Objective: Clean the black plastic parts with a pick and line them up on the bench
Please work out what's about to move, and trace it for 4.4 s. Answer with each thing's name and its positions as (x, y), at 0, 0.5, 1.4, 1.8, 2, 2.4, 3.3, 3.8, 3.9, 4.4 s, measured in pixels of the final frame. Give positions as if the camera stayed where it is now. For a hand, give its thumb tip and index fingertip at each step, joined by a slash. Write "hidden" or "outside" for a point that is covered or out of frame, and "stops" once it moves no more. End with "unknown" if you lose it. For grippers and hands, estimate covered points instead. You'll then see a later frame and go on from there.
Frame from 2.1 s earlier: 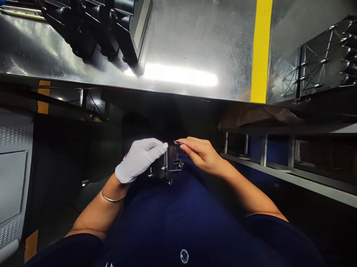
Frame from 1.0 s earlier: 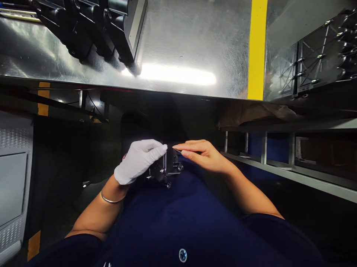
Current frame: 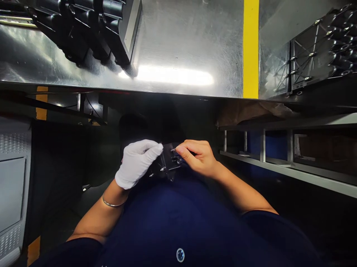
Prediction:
black ribbed plastic part: (166, 161) (167, 161) (170, 165) (171, 167) (170, 163) (170, 163) (170, 163) (168, 158) (168, 157) (166, 153)
thin metal pick: (175, 150) (176, 149) (180, 153) (181, 162) (184, 156) (181, 157) (185, 164) (184, 154) (185, 153) (183, 149)
left hand: (161, 146)/(161, 152) (162, 145)/(161, 152) (168, 147)/(164, 154) (169, 149)/(165, 156) (165, 146)/(162, 154) (165, 145)/(162, 154) (167, 147)/(164, 154) (164, 139)/(160, 148) (164, 138)/(160, 149) (162, 133)/(157, 150)
right hand: (177, 149)/(177, 157) (178, 147)/(179, 157) (183, 152)/(181, 160) (184, 160)/(188, 169) (187, 153)/(186, 163) (184, 154)/(183, 161) (177, 174)/(197, 169) (176, 170)/(187, 159) (175, 169)/(186, 157) (175, 161)/(186, 153)

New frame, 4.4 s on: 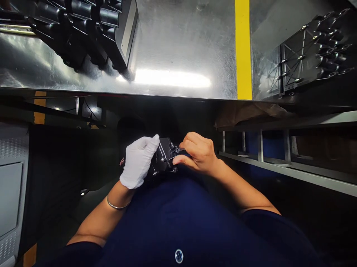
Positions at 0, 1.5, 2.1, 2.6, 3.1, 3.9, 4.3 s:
black ribbed plastic part: (163, 155) hidden (166, 156) (165, 152) (168, 110) (130, 28) (130, 28)
black ribbed plastic part: (313, 55) (313, 55) (313, 55) (313, 55) (313, 55) (313, 55) (261, 79)
thin metal pick: (180, 150) (176, 150) (180, 157) (194, 150) hidden hidden hidden
right hand: (172, 162)/(183, 154) (177, 149)/(176, 153) (182, 162)/(192, 171) (174, 173)/(191, 166) (173, 124)/(177, 106) (184, 32)/(185, 22) unknown

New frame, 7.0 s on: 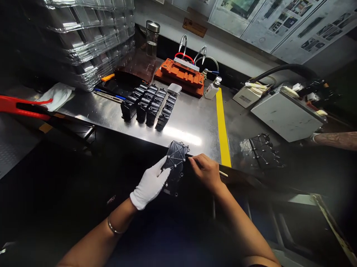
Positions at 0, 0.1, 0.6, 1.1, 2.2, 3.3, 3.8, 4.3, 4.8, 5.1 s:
black ribbed plastic part: (174, 168) (174, 168) (174, 168) (174, 168) (175, 166) (150, 180) (146, 182) (141, 184) (141, 170) (139, 163)
thin metal pick: (207, 165) (206, 167) (206, 169) (205, 173) (207, 159) hidden (173, 182) (169, 187) (185, 188) (170, 186)
left hand: (172, 169)/(171, 156) (172, 169)/(171, 156) (171, 169)/(169, 156) (171, 169)/(169, 156) (172, 167)/(172, 154) (154, 190)/(156, 182) unknown
right hand: (190, 159)/(190, 163) (190, 159)/(190, 163) (190, 161)/(190, 164) (191, 163)/(189, 167) (189, 160)/(190, 163) (176, 180)/(172, 178) (174, 186)/(170, 180) (166, 186)/(162, 184) (170, 188)/(171, 172) (160, 184)/(163, 173)

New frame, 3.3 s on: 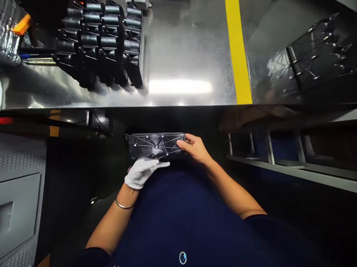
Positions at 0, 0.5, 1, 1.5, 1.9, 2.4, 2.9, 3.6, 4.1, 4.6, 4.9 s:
black ribbed plastic part: (156, 146) (151, 150) (145, 155) (142, 141) (138, 136) (113, 151) (104, 142) (143, 140) (152, 146) (157, 165) (153, 171)
thin metal pick: hidden (178, 143) (172, 151) (191, 146) (174, 148) (163, 146) (171, 145) (175, 153) (177, 155) (188, 129) (199, 139)
right hand: (178, 141)/(176, 140) (179, 148)/(174, 142) (167, 152)/(164, 150) (173, 151)/(172, 134) (161, 150)/(164, 138) (162, 149)/(160, 149) (170, 149)/(167, 147) (173, 155)/(168, 151) (170, 159)/(167, 155) (183, 132)/(180, 129) (187, 148)/(183, 144)

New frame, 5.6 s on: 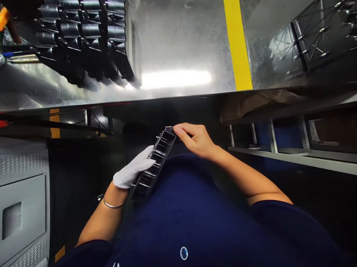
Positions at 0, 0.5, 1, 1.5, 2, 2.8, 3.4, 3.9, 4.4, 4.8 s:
black ribbed plastic part: (155, 163) (156, 162) (160, 148) (162, 151) (162, 151) (165, 163) (161, 156) stops
thin metal pick: (189, 133) (189, 136) (197, 137) (198, 140) (197, 142) (198, 139) (198, 139) (193, 141) stops
left hand: (157, 158)/(164, 151) (159, 155)/(164, 145) (163, 160)/(148, 140) (164, 163)/(155, 140) (166, 162)/(155, 143) (159, 164)/(160, 154) (155, 159)/(153, 148) (158, 160)/(157, 146) (158, 157)/(161, 150) (158, 154)/(163, 148)
right hand: (176, 129)/(171, 132) (172, 135)/(171, 139) (174, 151)/(189, 146) (176, 160)/(191, 150) (176, 161)/(191, 153) (179, 145)/(190, 149) (179, 165)/(189, 149) (178, 172)/(186, 151) (174, 172)/(184, 153) (173, 166)/(185, 150)

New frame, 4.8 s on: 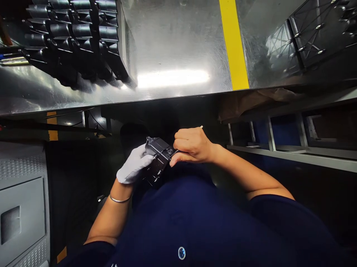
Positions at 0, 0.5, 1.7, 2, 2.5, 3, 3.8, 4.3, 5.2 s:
black ribbed plastic part: (158, 159) (159, 157) (150, 146) (150, 148) (147, 146) (148, 148) (141, 146) (144, 147) (149, 147)
thin metal pick: (187, 142) (190, 150) (173, 139) (180, 133) (175, 144) (177, 147) (179, 156) (183, 159) (188, 147)
left hand: (154, 156)/(160, 149) (158, 157)/(160, 148) (149, 141)/(153, 137) (149, 146)/(151, 140) (147, 145)/(150, 138) (149, 147)/(152, 143) (149, 158)/(148, 144) (151, 155)/(149, 142) (152, 144)/(154, 142)
right hand: (169, 168)/(181, 151) (177, 165)/(186, 156) (168, 142)/(171, 143) (178, 134)/(181, 137) (171, 146)/(174, 147) (176, 148)/(177, 149) (176, 157)/(177, 162) (166, 182)/(183, 170) (168, 162)/(183, 159)

